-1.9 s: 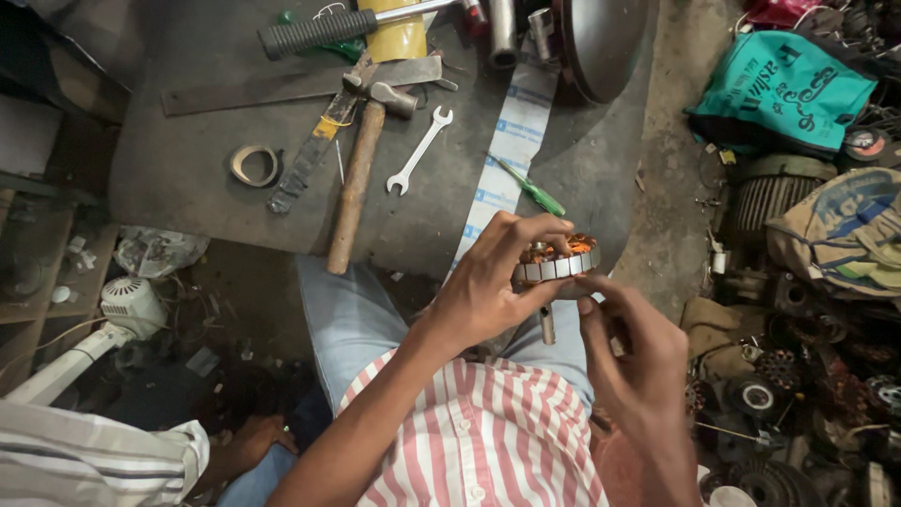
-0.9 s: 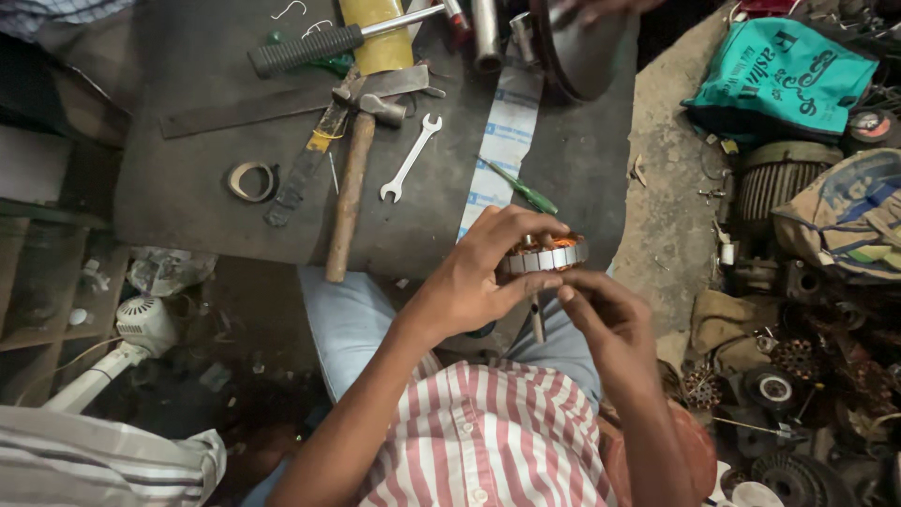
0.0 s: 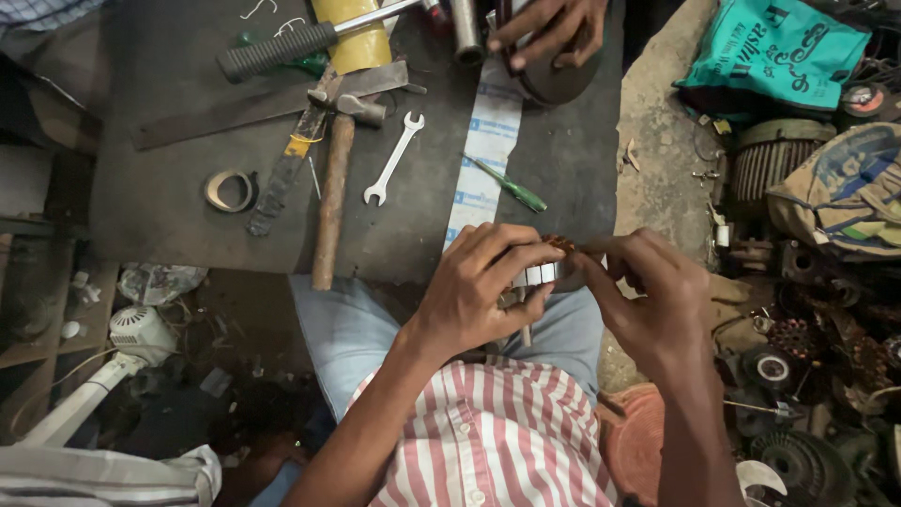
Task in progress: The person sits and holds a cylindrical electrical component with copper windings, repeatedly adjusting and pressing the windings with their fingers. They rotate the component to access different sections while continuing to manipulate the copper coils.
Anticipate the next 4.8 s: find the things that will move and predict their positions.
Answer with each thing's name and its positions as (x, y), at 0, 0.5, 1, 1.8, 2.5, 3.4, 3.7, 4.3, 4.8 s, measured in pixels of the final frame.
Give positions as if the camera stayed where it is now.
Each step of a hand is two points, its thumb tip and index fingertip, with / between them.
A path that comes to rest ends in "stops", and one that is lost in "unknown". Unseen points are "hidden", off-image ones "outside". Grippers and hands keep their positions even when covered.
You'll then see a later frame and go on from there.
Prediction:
left hand: (545, 290)/(551, 250) (542, 288)/(546, 248) (546, 285)/(528, 238) (540, 286)/(498, 190) (546, 299)/(515, 216) (544, 277)/(539, 242) (542, 278)/(536, 244) (546, 290)/(532, 231) (555, 293)/(505, 174)
right hand: (583, 260)/(588, 244) (581, 257)/(587, 243) (568, 244)/(573, 231) (551, 233)/(562, 223) (562, 294)/(549, 279) (557, 302)/(553, 294) (579, 270)/(587, 259) (572, 245)/(574, 225) (550, 211)/(563, 204)

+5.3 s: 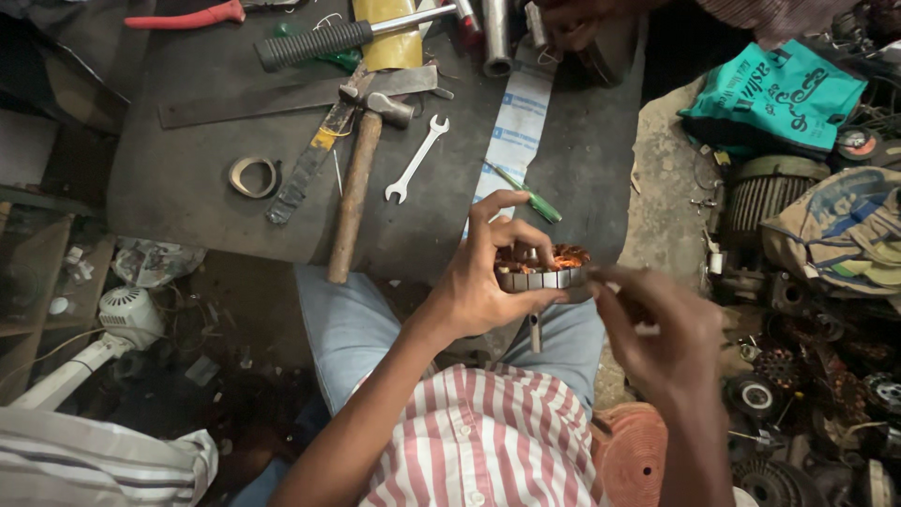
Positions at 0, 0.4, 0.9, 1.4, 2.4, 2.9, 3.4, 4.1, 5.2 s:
left hand: (562, 301)/(523, 198) (560, 307)/(526, 206) (569, 329)/(544, 225) (566, 319)/(549, 227) (561, 294)/(562, 263) (560, 290)/(560, 265) (562, 294)/(550, 262) (569, 296)/(555, 263) (571, 304)/(515, 234)
right hand: (596, 287)/(596, 273) (585, 319)/(586, 302) (616, 293)/(600, 291) (590, 331)/(580, 330) (614, 294)/(612, 286) (593, 248)/(586, 236) (616, 257)/(606, 243) (633, 268)/(629, 252) (570, 222)/(575, 213)

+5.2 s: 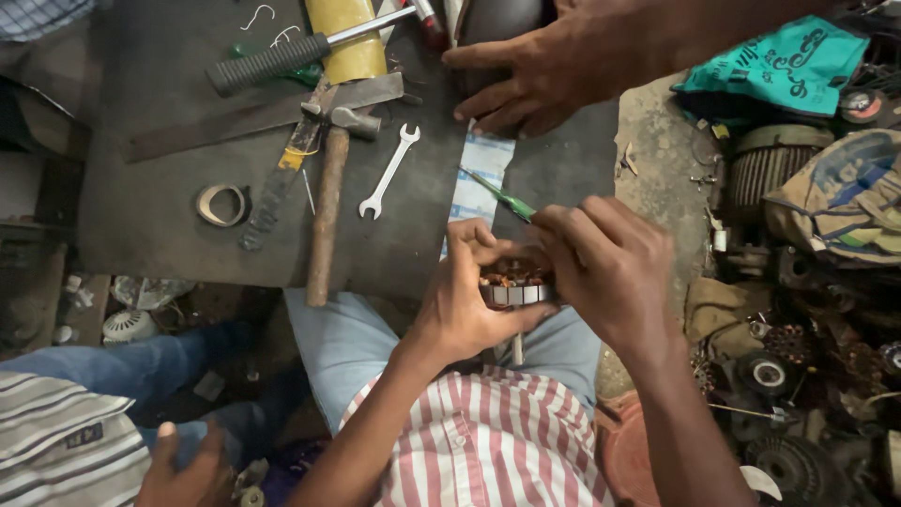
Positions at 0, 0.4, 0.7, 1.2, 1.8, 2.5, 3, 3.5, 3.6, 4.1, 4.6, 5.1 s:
left hand: (551, 309)/(489, 242) (544, 305)/(488, 248) (542, 309)/(487, 252) (540, 309)/(512, 257) (544, 310)/(533, 274) (546, 314)/(499, 214) (546, 310)/(520, 238) (537, 315)/(521, 241) (535, 314)/(521, 244) (540, 305)/(529, 265) (544, 315)/(531, 264) (551, 315)/(508, 203)
right hand: (541, 227)/(545, 218) (563, 269)/(562, 255) (566, 311)/(562, 291) (553, 340)/(542, 321) (576, 285)/(579, 266) (551, 275)/(550, 254) (550, 314)/(551, 297) (554, 335)/(544, 312) (552, 336)/(543, 319) (591, 299)/(595, 286) (564, 267)/(570, 254) (551, 267)/(556, 257)

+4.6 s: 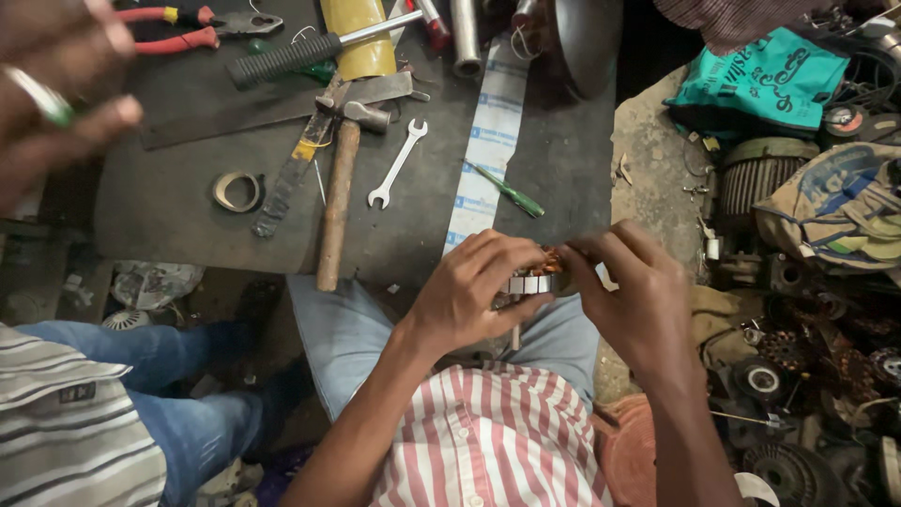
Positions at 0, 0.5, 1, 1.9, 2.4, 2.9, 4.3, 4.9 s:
left hand: (548, 301)/(536, 249) (555, 301)/(514, 189) (554, 299)/(526, 228) (548, 292)/(549, 252) (549, 316)/(550, 269) (561, 302)/(514, 221) (556, 299)/(539, 252) (556, 300)/(531, 234)
right hand: (568, 253)/(573, 240) (555, 252)/(560, 241) (570, 293)/(562, 270) (554, 303)/(550, 302) (585, 263)/(588, 246) (555, 254)/(569, 248) (598, 281)/(605, 267) (572, 253)/(582, 242)

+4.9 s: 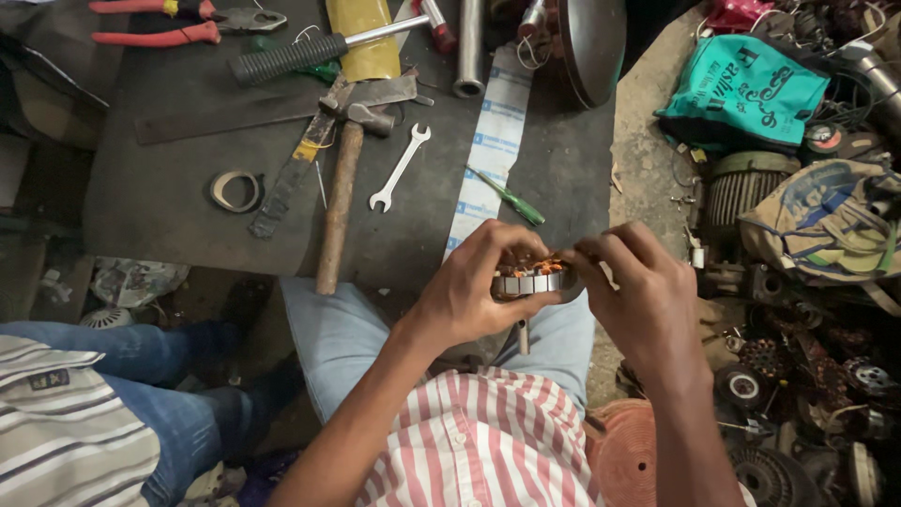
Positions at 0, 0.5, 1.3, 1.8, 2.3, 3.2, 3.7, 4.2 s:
left hand: (555, 304)/(533, 237) (560, 313)/(539, 211) (547, 303)/(530, 225) (553, 301)/(546, 256) (552, 302)/(543, 255) (546, 299)/(531, 244) (546, 302)/(530, 242) (547, 307)/(513, 221)
right hand: (571, 257)/(582, 247) (560, 281)/(570, 265) (559, 330)/(551, 312) (600, 285)/(610, 285) (576, 258)/(580, 246) (573, 256)/(576, 240) (576, 242)/(589, 234) (554, 241)/(562, 231)

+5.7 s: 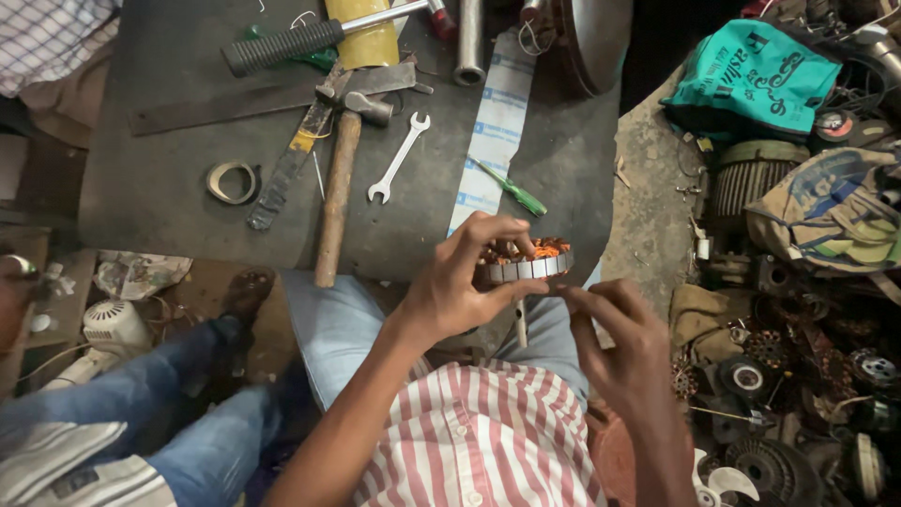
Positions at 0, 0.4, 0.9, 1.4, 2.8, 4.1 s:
left hand: (544, 297)/(521, 225) (545, 291)/(533, 244) (544, 298)/(532, 250) (544, 306)/(500, 206) (540, 300)/(512, 221) (546, 298)/(525, 249)
right hand: (577, 311)/(566, 289) (588, 281)/(592, 268) (566, 263)/(569, 249) (543, 236)/(550, 219) (557, 324)/(545, 300) (587, 284)/(591, 270)

